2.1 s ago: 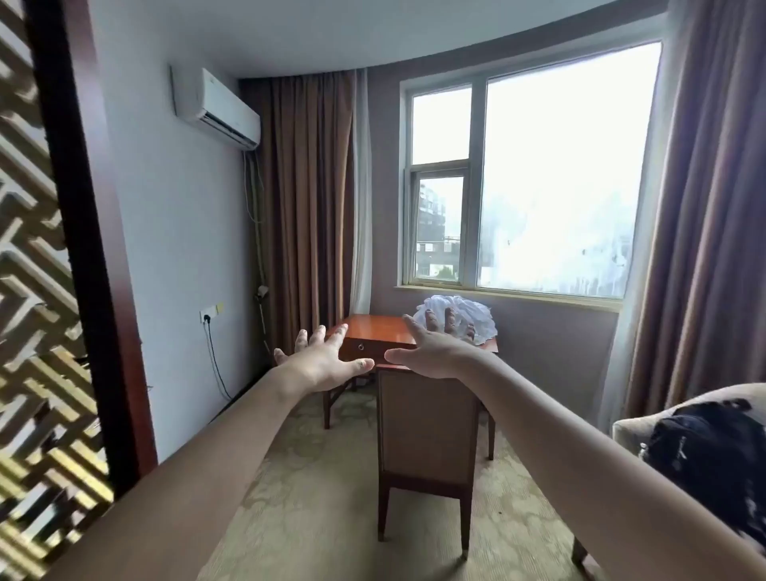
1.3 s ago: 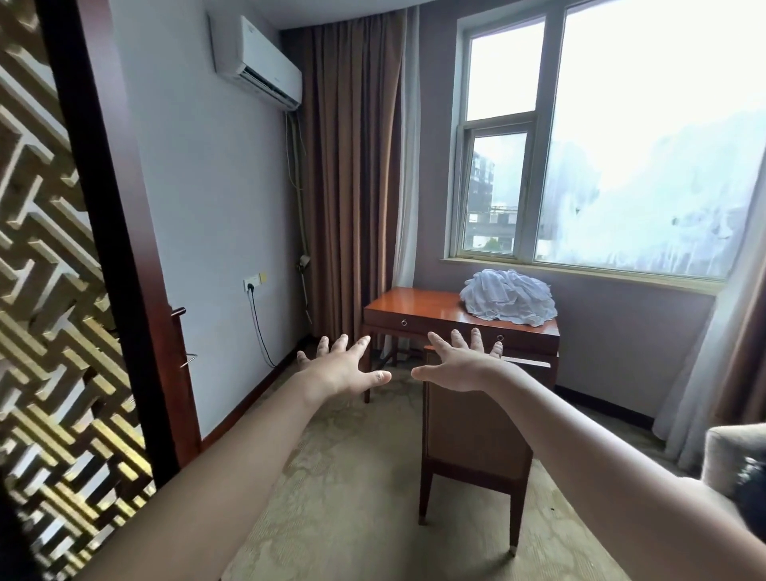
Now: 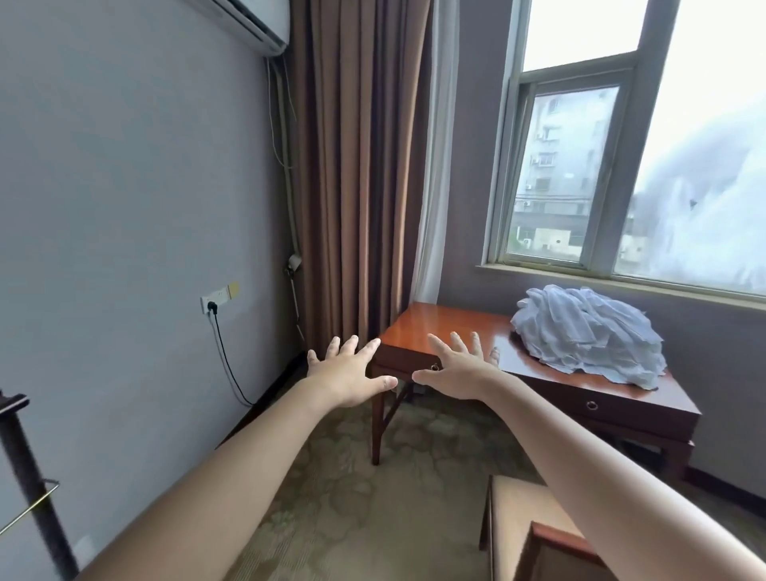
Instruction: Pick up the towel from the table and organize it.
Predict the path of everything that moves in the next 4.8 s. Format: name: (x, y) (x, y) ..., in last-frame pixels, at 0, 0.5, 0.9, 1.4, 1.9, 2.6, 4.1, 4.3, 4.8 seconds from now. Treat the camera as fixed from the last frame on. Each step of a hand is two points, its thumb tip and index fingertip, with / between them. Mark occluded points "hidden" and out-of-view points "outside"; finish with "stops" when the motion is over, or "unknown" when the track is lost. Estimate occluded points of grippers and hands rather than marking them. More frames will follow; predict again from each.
crumpled white towel bunch: hidden hidden hidden hidden hidden (519, 284) (556, 311) (556, 313) (555, 298)
left hand: (395, 376)/(376, 335) (382, 309)/(374, 286) (385, 285)/(383, 268) (415, 280)/(413, 267) (453, 275)/(451, 264) (504, 269)/(506, 260) (559, 300)/(543, 291) (559, 301)/(545, 292) (554, 287)/(550, 275)
right hand: (413, 372)/(428, 332) (398, 305)/(413, 282) (399, 284)/(417, 268) (426, 277)/(440, 264) (465, 274)/(476, 264) (514, 269)/(529, 261) (561, 303)/(575, 299) (560, 305)/(576, 299) (564, 285)/(570, 279)

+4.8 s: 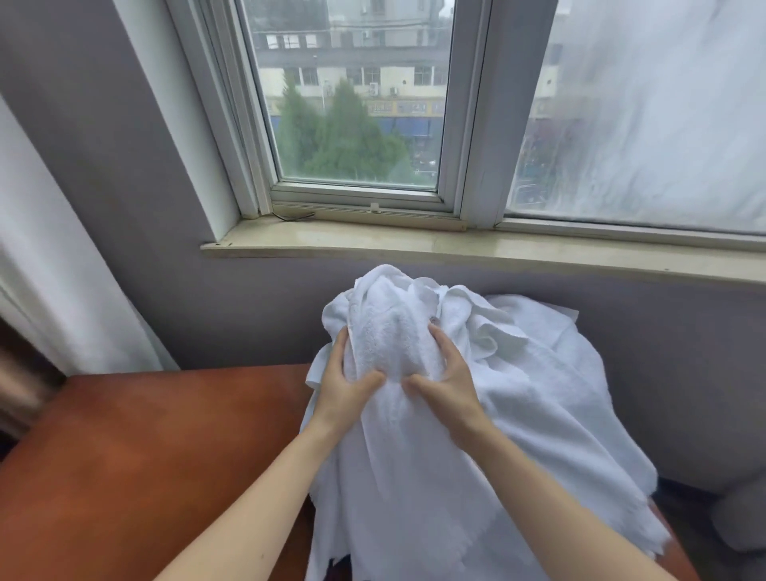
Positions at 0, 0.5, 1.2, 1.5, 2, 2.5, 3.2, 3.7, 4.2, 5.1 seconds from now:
crumpled white towel bunch: (393, 401) (241, 443) outside (52, 534) (93, 504) (114, 462) (93, 445) stops
left hand: (383, 379)/(366, 327) (181, 398)/(161, 339) outside outside (40, 483)/outside (63, 442)/(28, 406) (137, 466)/(131, 417) (347, 424)/(336, 379) (407, 403)/(367, 360) (401, 409)/(379, 360)
right hand: (411, 383)/(426, 323) (205, 402)/(242, 329) outside (0, 505)/(12, 439) (96, 487)/(57, 438) (116, 437)/(78, 398) (187, 458)/(188, 405) (395, 426)/(405, 373) (437, 415)/(463, 364) (442, 420)/(452, 371)

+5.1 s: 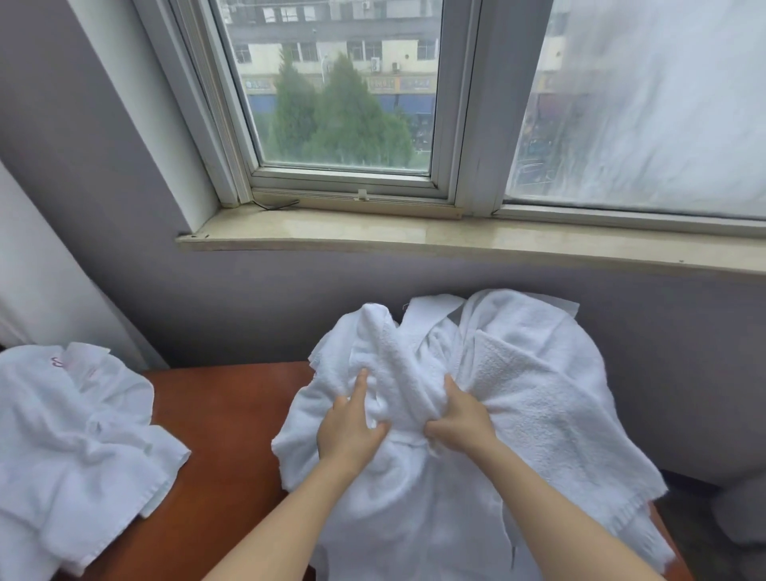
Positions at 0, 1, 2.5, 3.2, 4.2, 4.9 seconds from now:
crumpled white towel bunch: (401, 419) (185, 440) (141, 515) (185, 464) stops
left hand: (386, 416)/(362, 364) outside outside outside (400, 450)/(394, 406) (534, 426)/(485, 364)
right hand: (429, 429)/(443, 374) (56, 462)/(72, 419) outside (24, 529)/(51, 475) (458, 450)/(463, 402) (544, 418)/(595, 385)

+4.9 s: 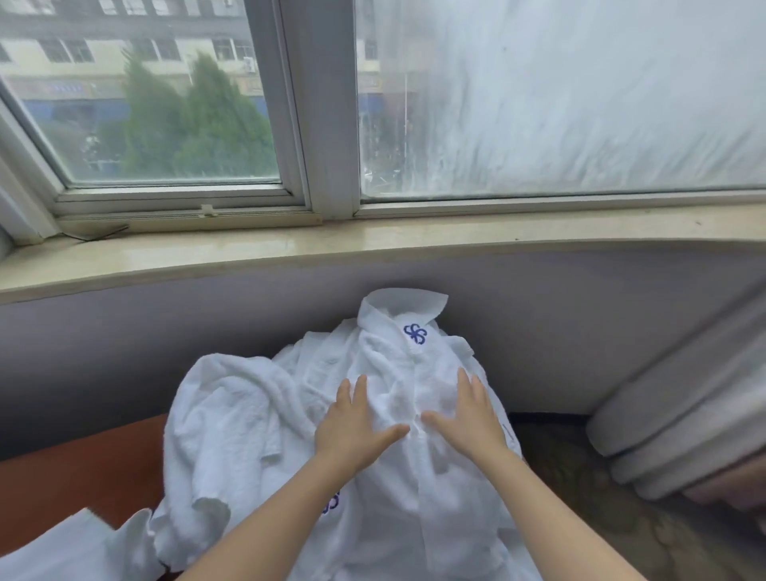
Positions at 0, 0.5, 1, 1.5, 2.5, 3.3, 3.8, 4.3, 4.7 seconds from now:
white towel with blue logo: (413, 389) (407, 383) (385, 418) (130, 568) outside outside outside stops
left hand: (409, 424)/(360, 371) (395, 422)/(371, 367) (352, 420)/(350, 381) (43, 538)/(37, 454) outside outside outside outside (185, 566)/(174, 491)
right hand: (419, 412)/(462, 367) (415, 415)/(436, 383) (378, 405)/(385, 382) (84, 516)/(106, 472) outside outside outside outside/(105, 518) (258, 528)/(267, 458)

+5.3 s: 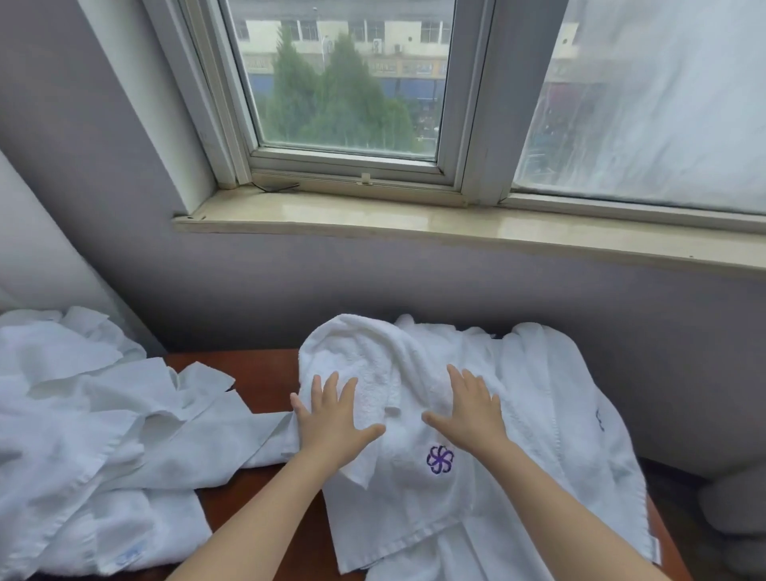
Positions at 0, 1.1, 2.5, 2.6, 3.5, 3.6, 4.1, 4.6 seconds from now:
white towel with purple flower logo: (395, 431) (384, 418) (29, 468) (43, 465) (165, 463) stops
left hand: (385, 419)/(351, 372) (360, 381)/(356, 388) outside outside (58, 477)/(54, 422) (125, 473)/(125, 421) (389, 464)/(386, 414) (491, 460)/(484, 414)
right hand: (424, 410)/(452, 362) (404, 391)/(395, 377) outside outside (123, 470)/(127, 426) (184, 465)/(189, 423) (435, 469)/(436, 427) (555, 475)/(557, 433)

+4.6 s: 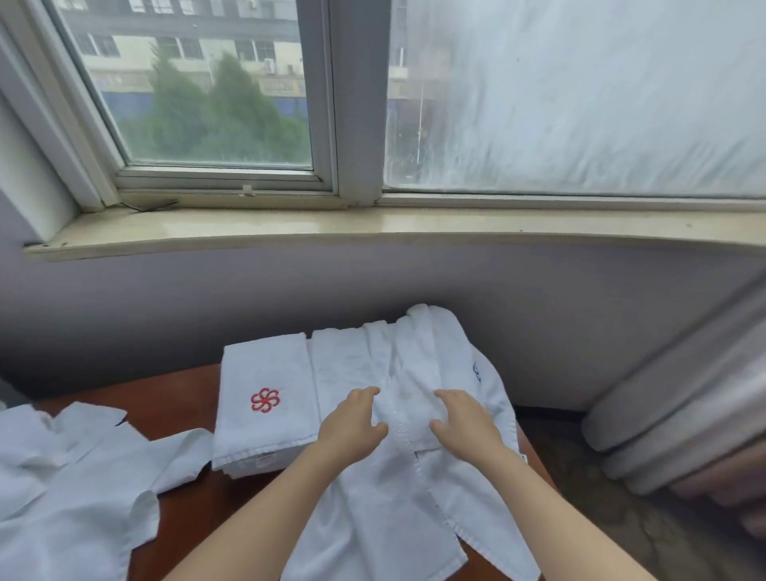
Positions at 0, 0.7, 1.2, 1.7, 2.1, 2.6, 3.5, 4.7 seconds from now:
loose white towel with blue logo: (413, 431) (407, 411) (401, 412) (360, 414) (156, 481) outside (52, 567) (203, 528)
left hand: (383, 419)/(376, 384) (389, 401)/(370, 382) (371, 374)/(367, 382) (317, 309)/(315, 316) (46, 354)/(42, 359) outside (19, 507)/(23, 460) (175, 402)/(183, 422)
right hand: (435, 418)/(436, 386) (414, 386)/(440, 352) (427, 378)/(429, 380) (376, 347)/(392, 352) (156, 387)/(186, 382) (28, 526)/outside (60, 500)/(22, 490) (216, 403)/(224, 406)

